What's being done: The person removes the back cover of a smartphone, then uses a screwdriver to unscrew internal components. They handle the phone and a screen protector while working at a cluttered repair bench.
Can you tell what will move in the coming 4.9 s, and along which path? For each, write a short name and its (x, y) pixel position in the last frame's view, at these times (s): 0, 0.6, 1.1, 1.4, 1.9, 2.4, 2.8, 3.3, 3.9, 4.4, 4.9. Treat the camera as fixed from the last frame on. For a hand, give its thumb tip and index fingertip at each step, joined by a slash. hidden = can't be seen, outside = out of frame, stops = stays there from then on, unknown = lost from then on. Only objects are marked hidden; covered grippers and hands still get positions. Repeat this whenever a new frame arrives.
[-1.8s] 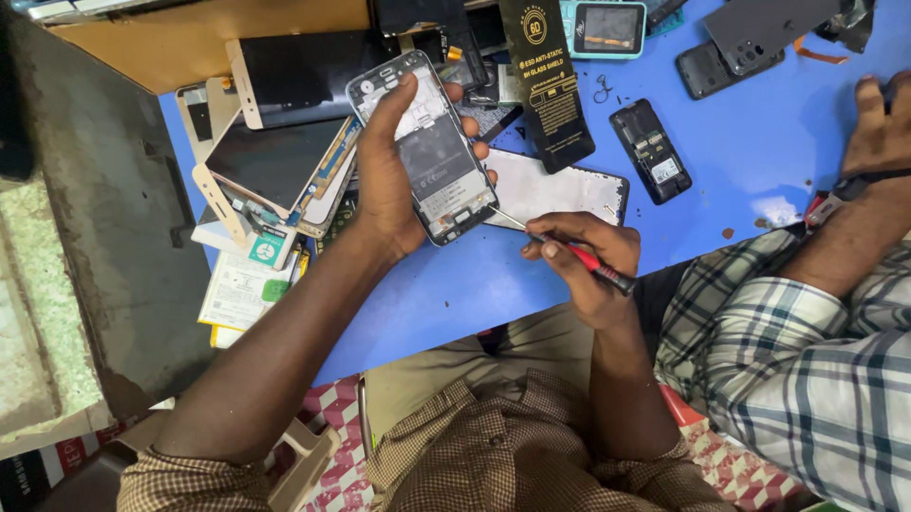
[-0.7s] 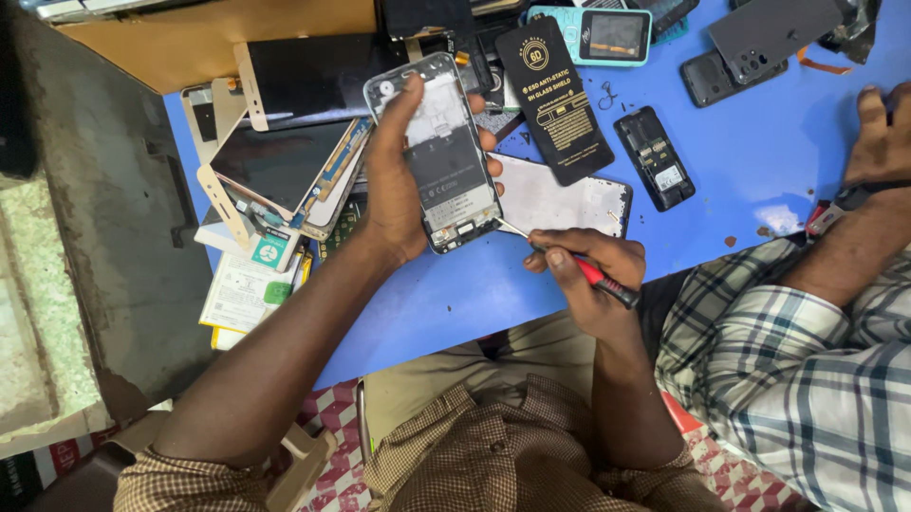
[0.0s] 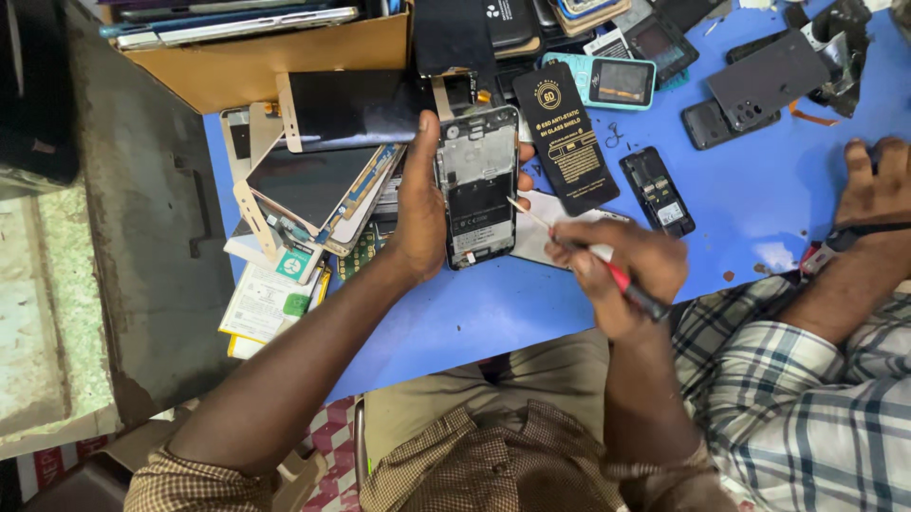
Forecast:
opened smartphone with exposed battery: (478, 186) (464, 184) (473, 202) (478, 208) (475, 201) (459, 190) (463, 193) (461, 192) (457, 183) (405, 160) (403, 161)
red and black screwdriver: (595, 260) (555, 149) (565, 139) (569, 138) (559, 135) (502, 184) (550, 141) (571, 134) (566, 129) (483, 197) (484, 195)
left hand: (422, 112)/(517, 130) (406, 109)/(507, 136) (426, 116)/(521, 145) (427, 118)/(527, 155) (412, 116)/(519, 151) (382, 109)/(486, 123) (397, 110)/(507, 155) (397, 108)/(512, 154) (395, 104)/(505, 143) (294, 99)/(425, 87) (292, 97)/(423, 85)
right hand: (576, 250)/(568, 225) (530, 137)/(522, 124) (561, 100)/(536, 133) (562, 96)/(542, 134) (563, 100)/(532, 129) (454, 166)/(464, 150) (564, 108)/(530, 130) (584, 91)/(543, 118) (556, 131)/(549, 112) (439, 257)/(454, 222) (450, 225)/(457, 226)

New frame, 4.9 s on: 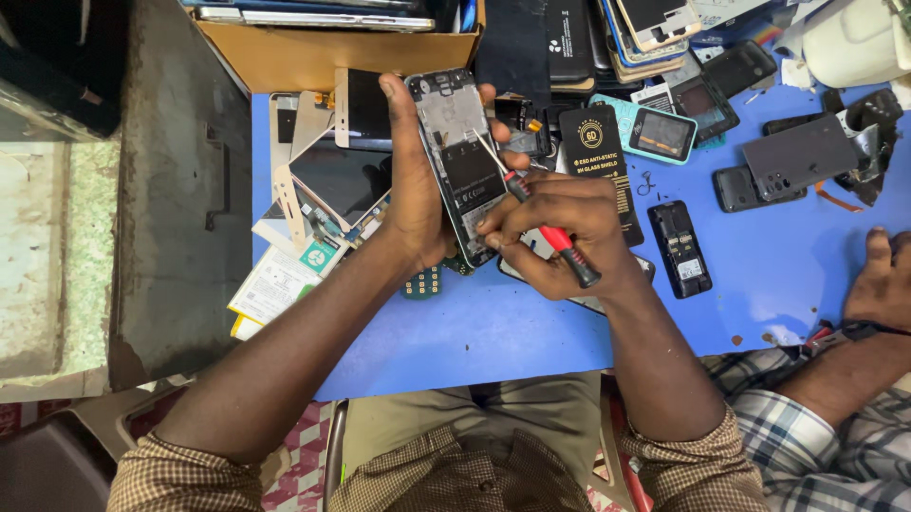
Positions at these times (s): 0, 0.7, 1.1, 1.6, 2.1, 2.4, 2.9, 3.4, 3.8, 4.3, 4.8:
opened smartphone with exposed battery: (463, 166) (485, 136) (488, 133) (491, 134) (496, 134) (499, 137) (500, 139) (500, 141) (501, 145) (502, 152) (512, 161)
red and black screwdriver: (539, 213) (538, 206) (523, 205) (529, 204) (551, 217) (554, 212) (559, 214) (560, 212) (573, 209) (579, 210) (621, 184)
left hand: (375, 85)/(493, 96) (426, 99)/(532, 133) (432, 95)/(540, 137) (442, 90)/(547, 133) (445, 87)/(559, 133) (449, 97)/(557, 139) (451, 99)/(560, 143) (451, 100)/(559, 143) (467, 113)/(541, 149) (482, 126)/(531, 143) (523, 137)/(520, 99)
right hand: (499, 236)/(509, 240) (481, 245)/(511, 240) (484, 228)/(509, 235) (476, 237)/(511, 240) (534, 225)/(501, 208) (539, 215)/(504, 205) (544, 218)/(510, 207) (546, 217)/(514, 209) (557, 211)/(524, 201) (560, 214)/(529, 204) (603, 165)/(586, 158)

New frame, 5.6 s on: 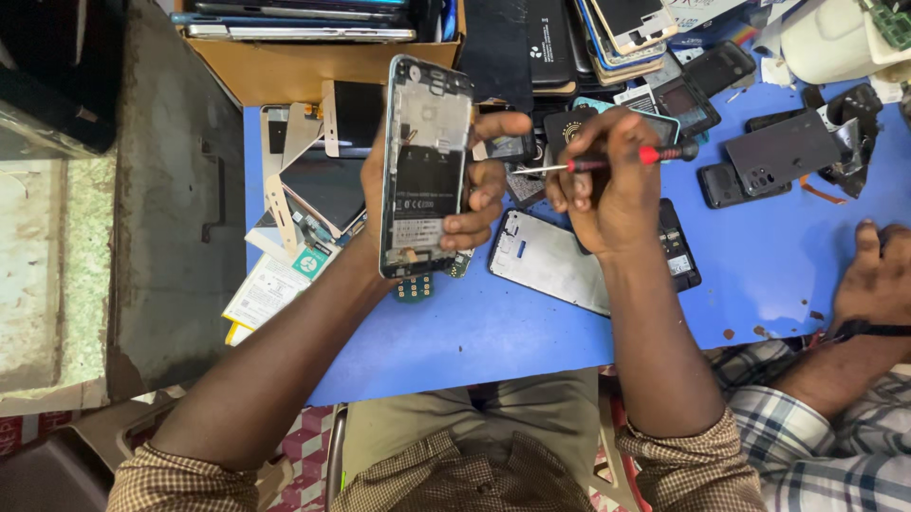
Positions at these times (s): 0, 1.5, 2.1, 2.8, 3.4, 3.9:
opened smartphone with exposed battery: (426, 166) (466, 199) (477, 182) (487, 173) (495, 181) (501, 188)
red and black screwdriver: (605, 161) (573, 188) (594, 164) (602, 170) (619, 180) (619, 186)
left hand: (383, 97)/(521, 125) (463, 136)/(512, 135) (461, 117)/(513, 104) (459, 136)/(526, 149) (468, 138)/(532, 151) (459, 125)/(542, 162)
right hand: (628, 128)/(584, 154) (537, 175)/(535, 170) (567, 153)/(566, 147) (567, 151)/(580, 130) (587, 153)/(591, 149) (586, 152)/(592, 148)

